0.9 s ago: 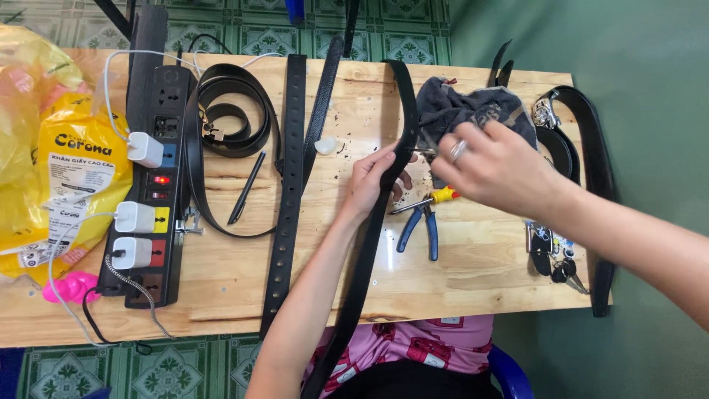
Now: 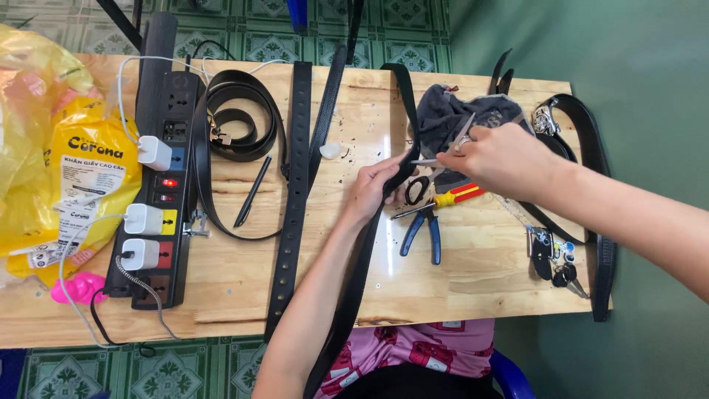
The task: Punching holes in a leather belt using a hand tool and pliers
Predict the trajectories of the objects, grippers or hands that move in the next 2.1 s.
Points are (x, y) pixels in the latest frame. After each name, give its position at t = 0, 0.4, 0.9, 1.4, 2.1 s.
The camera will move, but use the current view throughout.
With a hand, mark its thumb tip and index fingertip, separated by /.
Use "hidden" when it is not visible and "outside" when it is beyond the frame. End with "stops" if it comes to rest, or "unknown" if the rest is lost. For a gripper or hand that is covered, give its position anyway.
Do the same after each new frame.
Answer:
right hand: (462, 162)/(458, 162) (452, 171)/(446, 168) (445, 169)/(443, 166) (460, 192)/(458, 192) (476, 179)/(448, 160)

